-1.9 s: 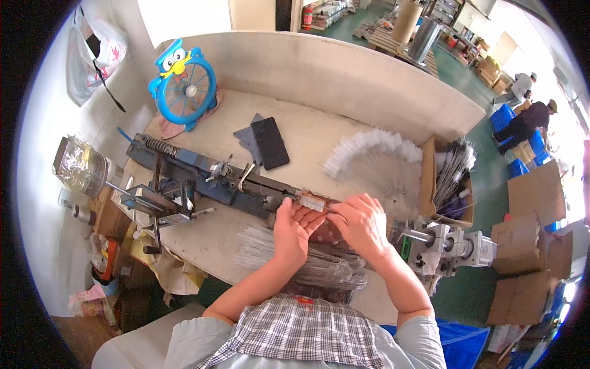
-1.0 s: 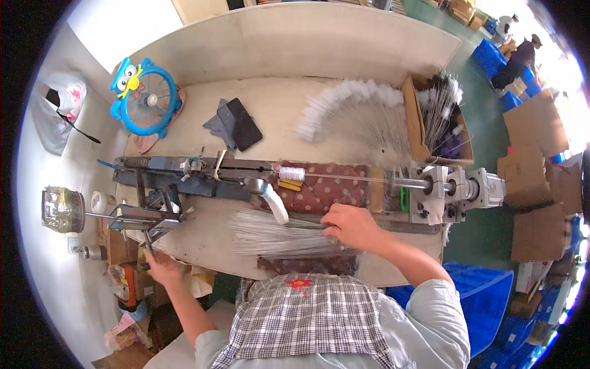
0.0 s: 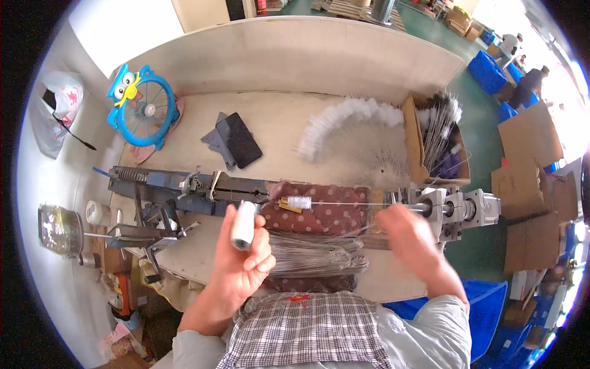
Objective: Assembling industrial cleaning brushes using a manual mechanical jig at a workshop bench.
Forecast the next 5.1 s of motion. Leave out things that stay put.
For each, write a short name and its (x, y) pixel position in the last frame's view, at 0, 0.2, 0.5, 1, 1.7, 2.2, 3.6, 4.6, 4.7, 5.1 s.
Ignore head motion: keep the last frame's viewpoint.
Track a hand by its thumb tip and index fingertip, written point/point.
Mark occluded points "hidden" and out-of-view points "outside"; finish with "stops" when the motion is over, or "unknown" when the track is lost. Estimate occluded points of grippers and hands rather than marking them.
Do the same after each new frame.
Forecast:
white-handled clamp lever: (243, 225) (224, 223) (224, 223) (224, 223) (273, 223) (263, 217) (245, 208) stops
small yellow comb tool: (289, 206) (289, 206) (289, 206) (289, 206) (287, 203) (285, 201) (336, 197) (293, 196) (298, 199) hidden
folded wire brush stem: hidden (395, 158) (365, 129) hidden hidden (373, 204) stops
white bristle tuft: hidden hidden hidden hidden hidden hidden (316, 198) (284, 192) stops
left hand: (238, 212)/(262, 225) (254, 230)/(283, 242) (359, 204)/(361, 192) (336, 205)/(334, 197) (278, 218)/(271, 227) (279, 221)/(271, 219) (316, 202)/(322, 201) (269, 194)/(293, 196) (266, 193)/(290, 192) (277, 197)/(285, 195)
right hand: (392, 226)/(382, 219) (431, 194)/(423, 183) (396, 184)/(392, 172) (335, 199)/(336, 196) (277, 197)/(278, 192) (298, 211)/(292, 200) (348, 202)/(344, 190) (292, 195)/(293, 187) (289, 201)/(291, 186) (295, 202)/(292, 186)

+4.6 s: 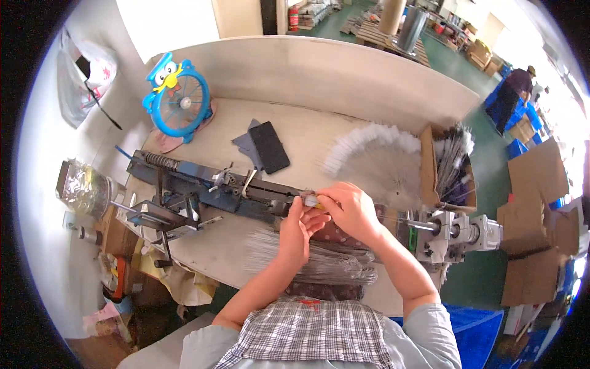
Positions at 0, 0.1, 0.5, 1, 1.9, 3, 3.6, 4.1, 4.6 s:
folded wire brush stem: (392, 220) (392, 220) (392, 220) (392, 220) (392, 220) (392, 220) (392, 220) (339, 214) (358, 210)
left hand: (297, 199)/(318, 205) (295, 199)/(316, 201) (305, 204)/(311, 203) (310, 205)/(312, 202) (309, 206)/(312, 200) (313, 207)/(315, 203) (314, 207)/(314, 202) (283, 202)/(310, 200) (280, 223)/(285, 217)
right hand: (320, 203)/(321, 197) (317, 208)/(320, 195) (321, 210)/(322, 195) (327, 212)/(324, 200) (328, 213)/(325, 201) (327, 212)/(329, 197) (329, 214)/(329, 202) (339, 218)/(340, 212) (347, 233)/(347, 225)

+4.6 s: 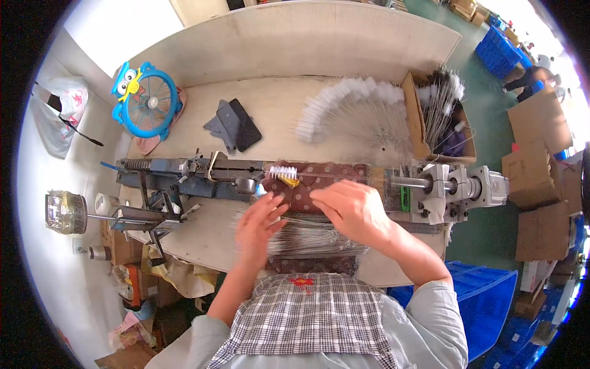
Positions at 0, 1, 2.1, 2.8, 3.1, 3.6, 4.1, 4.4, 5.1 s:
white-handled clamp lever: (257, 190) (257, 190) (257, 190) (257, 190) (278, 203) (265, 199) (226, 199) stops
small yellow comb tool: (289, 181) (289, 181) (289, 181) (289, 181) (289, 181) (289, 181) (286, 183) (290, 197) (322, 173)
folded wire brush stem: (332, 176) (332, 176) (321, 166) hidden hidden hidden hidden hidden hidden
folded wire brush stem: hidden hidden (345, 128) (349, 182) (354, 183) (363, 183) stops
white bristle tuft: (283, 172) (283, 172) (302, 165) hidden hidden hidden hidden hidden hidden
left hand: (253, 203)/(261, 195) (263, 207)/(265, 200) (364, 166)/(366, 155) (230, 200)/(251, 205) (281, 200)/(272, 211) (284, 200)/(280, 198) (204, 210)/(211, 212) (190, 215)/(198, 216) (300, 185)/(308, 185)
right hand: (320, 205)/(319, 196) (358, 226)/(351, 220) (387, 166)/(385, 160) (267, 176)/(273, 174) (273, 177)/(278, 175) (300, 201)/(295, 191) (289, 191)/(290, 179) (297, 204)/(303, 195) (332, 178)/(329, 169)

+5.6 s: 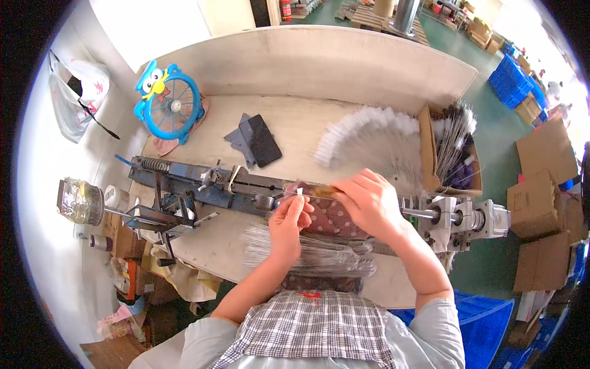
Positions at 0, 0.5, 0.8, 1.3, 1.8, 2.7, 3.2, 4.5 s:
small yellow comb tool: (324, 192) (313, 198) (314, 199) hidden hidden hidden hidden (304, 203)
white bristle tuft: (300, 192) (286, 195) (285, 195) (286, 194) (281, 199) (283, 201) (286, 199) (305, 204)
left hand: (301, 200)/(307, 201) (298, 196)/(312, 203) (282, 193)/(304, 192) (297, 196)/(304, 193) (300, 197)/(305, 190) (301, 197)/(305, 191) (305, 197)/(308, 191) (167, 244)/(177, 246)
right hand: (340, 198)/(338, 191) (314, 193)/(315, 190) (306, 199)/(309, 186) (314, 203)/(310, 192) (316, 204)/(312, 192) (317, 205)/(313, 191) (317, 202)/(315, 188) (325, 254)/(328, 249)

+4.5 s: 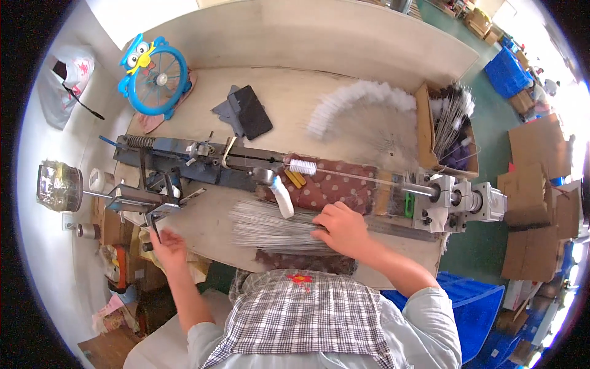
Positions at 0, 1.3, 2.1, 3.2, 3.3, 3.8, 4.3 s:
white-handled clamp lever: (281, 196) (281, 196) (281, 196) (283, 192) (284, 185) (257, 184) (257, 184)
small yellow comb tool: (295, 178) (295, 178) (295, 178) (295, 178) (295, 178) (298, 192) (299, 193)
folded wire brush stem: hidden hidden (330, 166) (381, 182) stops
left hand: (152, 227)/(163, 229) (251, 193)/(273, 213) (357, 168)/(361, 157) (291, 191)/(290, 187) (294, 196)/(289, 191) (204, 196)/(210, 198) (186, 203)/(190, 204)
right hand: (317, 231)/(320, 225) (421, 194)/(414, 182) (372, 179)/(372, 175) (299, 179)/(298, 173) (304, 195)/(306, 188) (304, 195)/(304, 190) (318, 197)/(307, 184)

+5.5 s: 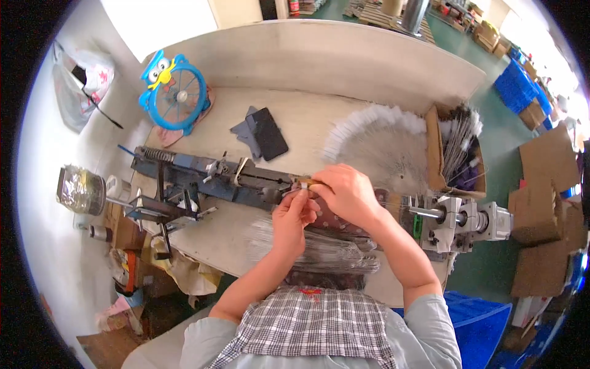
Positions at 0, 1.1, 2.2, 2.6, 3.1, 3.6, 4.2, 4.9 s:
folded wire brush stem: (392, 207) (392, 207) (392, 207) (392, 207) (392, 207) (392, 207) (392, 207) (331, 196)
left hand: (302, 191)/(310, 193) (302, 191)/(306, 187) (295, 191)/(305, 188) (303, 192)/(308, 187) (296, 192)/(304, 187) (303, 193)/(306, 183) (307, 193)/(309, 185) (276, 190)/(305, 185)
right hand: (318, 185)/(319, 179) (322, 198)/(320, 187) (310, 198)/(312, 179) (320, 198)/(319, 184) (315, 199)/(311, 185) unknown

